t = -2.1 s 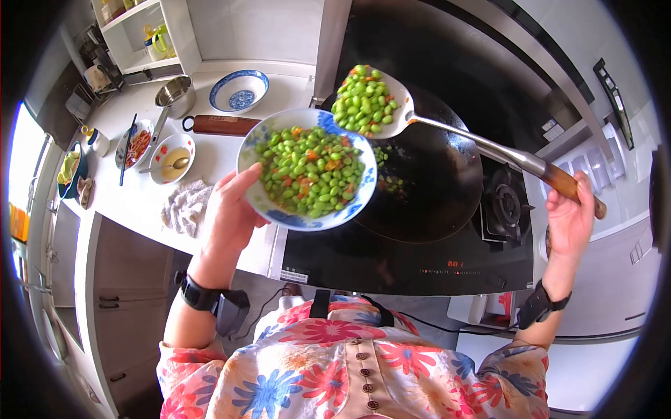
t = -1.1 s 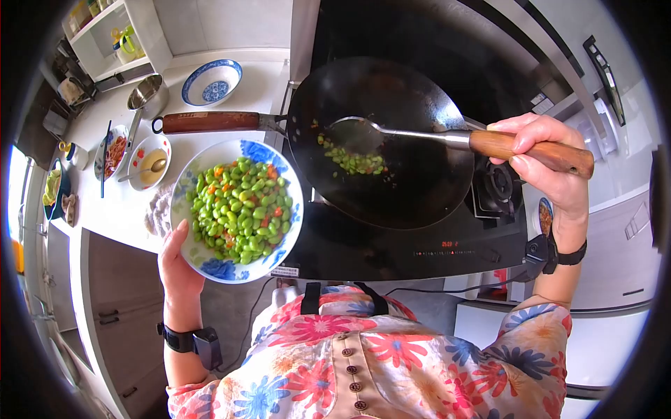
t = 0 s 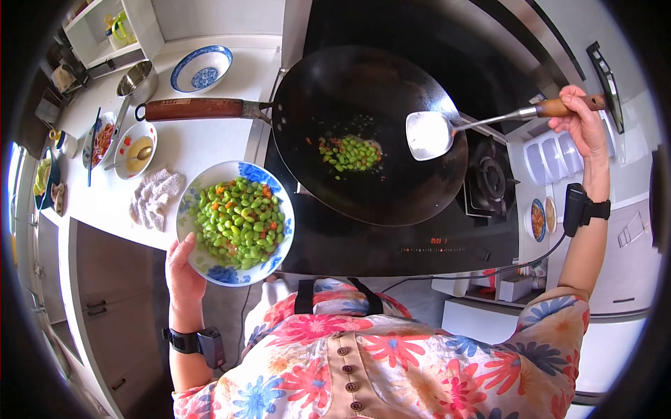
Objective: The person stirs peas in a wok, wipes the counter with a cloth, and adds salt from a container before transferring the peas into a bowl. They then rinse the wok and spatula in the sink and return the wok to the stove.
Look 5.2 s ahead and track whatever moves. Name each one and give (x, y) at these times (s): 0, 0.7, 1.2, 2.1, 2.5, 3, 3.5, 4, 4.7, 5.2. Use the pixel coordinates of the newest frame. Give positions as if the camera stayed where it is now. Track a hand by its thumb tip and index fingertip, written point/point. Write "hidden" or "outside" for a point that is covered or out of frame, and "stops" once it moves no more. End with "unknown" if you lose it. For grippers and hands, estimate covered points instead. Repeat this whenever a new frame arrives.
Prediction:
blue floral bowl of green peas: (235, 223) (243, 221) (252, 203) (251, 213) (251, 219) (253, 215) (261, 213) stops
metal spatula with wooden handle: (503, 118) (414, 103) (420, 91) (489, 123) (442, 100) (424, 90) (436, 119) (434, 86) (414, 202) (434, 93)
left hand: (189, 236)/(199, 221) (197, 237)/(204, 219) (206, 204)/(218, 196) (204, 216)/(218, 207) (205, 224)/(217, 217) (209, 214)/(221, 208) (213, 210)/(227, 204) (209, 210)/(224, 206) (208, 203)/(224, 200) (212, 205)/(228, 202)
right hand: (567, 95)/(559, 93) (486, 74)/(478, 73) (530, 45)/(520, 43) (568, 95)/(558, 90) (519, 73)/(509, 72) (496, 62)/(484, 53) unknown

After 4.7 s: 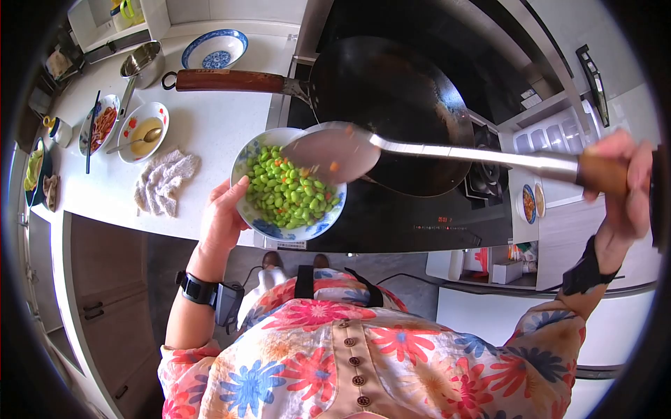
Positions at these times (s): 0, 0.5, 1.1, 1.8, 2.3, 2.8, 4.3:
blue floral bowl of green peas: (288, 186) (290, 188) (295, 193) (247, 173) (246, 176) (246, 176) (264, 179)
metal spatula with wooden handle: (477, 155) (462, 83) (477, 96) (503, 131) (524, 157) (523, 180) (414, 163)
left hand: (243, 176)/(256, 176) (247, 179)/(259, 178) (251, 178)/(263, 181) (210, 183)/(220, 185) (312, 278)/(313, 279) (374, 251)/(382, 254) (240, 215)/(240, 202)
right hand: (633, 202)/(627, 178) (516, 82)/(512, 77) unknown

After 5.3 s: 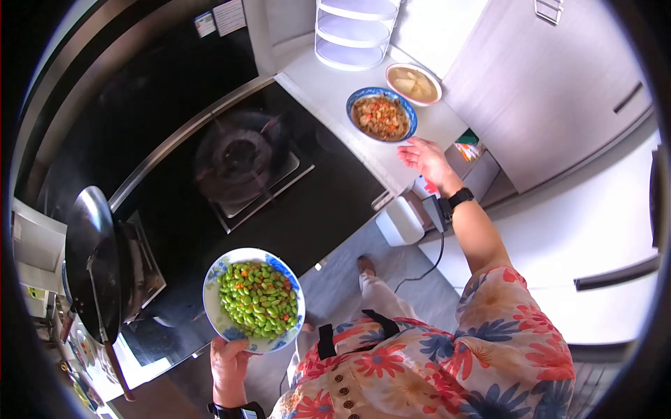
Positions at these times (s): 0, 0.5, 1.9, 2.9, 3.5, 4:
blue floral bowl of green peas: (254, 301) (368, 183) (428, 122) (407, 136) stops
metal spatula with wooden handle: (102, 325) (102, 325) (102, 325) (102, 325) (102, 325) (111, 315)
black wok with wooden handle: (92, 264) (92, 264) (92, 264) (92, 264) (92, 264) (98, 277)
blue-rimmed bowl of stir-fried meat: (382, 115) (355, 89) (337, 90) stops
left hand: (243, 343)/(244, 323) (357, 222)/(356, 215) (425, 140)/(424, 146) (169, 418)/(166, 411) (75, 356)/(64, 346) (91, 370)/(87, 353)
right hand: (413, 137)/(406, 141) (386, 104)/(377, 107) (471, 119)/(467, 117) (179, 393)/(171, 386) (138, 383)/(113, 366) (128, 379)/(116, 369)

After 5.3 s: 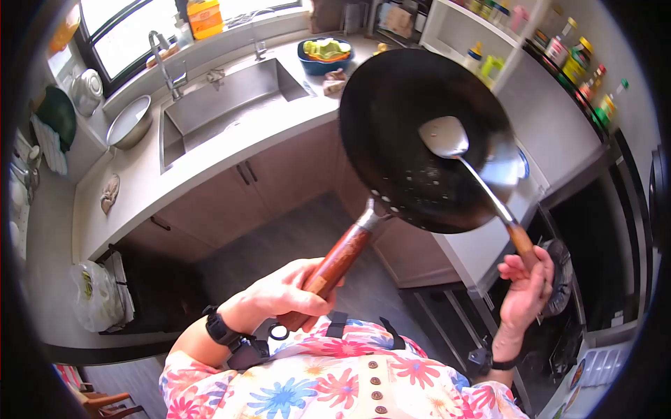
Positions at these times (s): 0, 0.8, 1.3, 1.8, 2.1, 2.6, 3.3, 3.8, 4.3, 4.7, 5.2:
metal spatula with wooden handle: (491, 195) (270, 131) (270, 131) (270, 131) (266, 129) (257, 123) (244, 117) (236, 109) (236, 124) (241, 112) (234, 111)
black wok with wooden handle: (428, 139) (200, 113) (214, 131) (213, 134) (210, 129) (208, 123) (210, 122) (209, 121) (206, 121) (205, 120) (196, 125)
left hand: (326, 309)/(339, 286) (158, 175)/(165, 172) (167, 164)/(174, 165) (164, 170)/(170, 170) (160, 170)/(167, 170) (162, 177)/(169, 174) (160, 171)/(168, 170) (160, 172)/(167, 171) (162, 172)/(168, 171) (163, 172)/(171, 170) (157, 176)/(164, 173)
right hand: (542, 263)/(536, 247) (247, 69)/(247, 69) (192, 64)/(178, 68) (218, 68)/(216, 71) (256, 112)/(263, 107) (252, 110)/(251, 106) (241, 105)/(244, 104) (237, 104)/(239, 100) (248, 109)/(247, 104) stops

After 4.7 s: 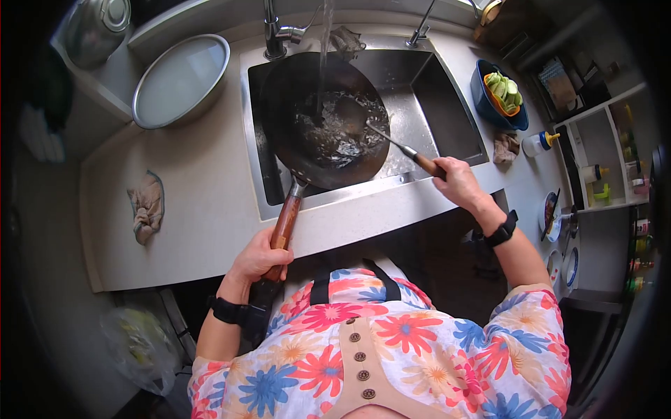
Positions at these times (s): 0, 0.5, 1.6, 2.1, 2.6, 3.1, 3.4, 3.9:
metal spatula with wooden handle: (396, 145) (395, 145) (336, 152) (338, 153) (362, 122) (415, 153) (435, 152) (449, 153)
black wok with wooden handle: (325, 122) (307, 121) (309, 114) (311, 119) (327, 125) (357, 106) (384, 99) (420, 98)
left hand: (293, 257)/(294, 237) (281, 263)/(278, 238) (284, 253)/(291, 238) (285, 254)/(291, 239) (293, 253)/(293, 238) (327, 263)/(314, 238) (338, 269)/(326, 240) (319, 260)/(319, 222)
right hand: (437, 178)/(435, 169) (438, 175)/(438, 167) (307, 23)/(299, 16) (360, 195)/(362, 180) (390, 152)/(383, 146) (445, 200)/(434, 180) (461, 199)/(454, 175) (462, 207)/(462, 185)

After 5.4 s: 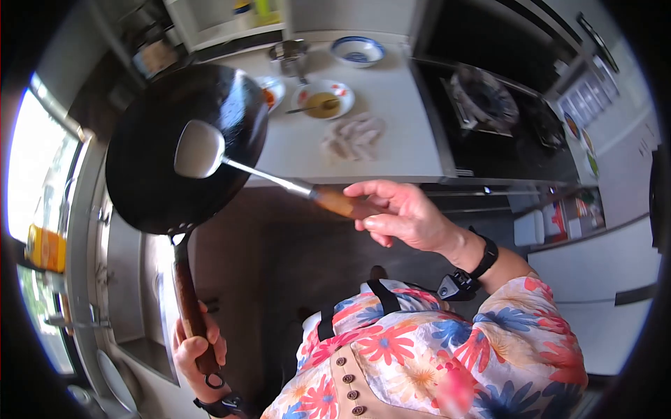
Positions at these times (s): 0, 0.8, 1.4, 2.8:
metal spatula with wooden handle: (281, 181) (544, 109) (531, 99) (518, 111)
black wok with wooden handle: (186, 148) (491, 71) (496, 77) (491, 77)
left hand: (198, 342)/(203, 307) (469, 98)/(472, 106) (440, 68)/(449, 84) (250, 90)/(250, 100)
right hand: (368, 221)/(348, 196) (557, 147)/(558, 137) (546, 135)/(548, 122) (550, 181)/(553, 171)

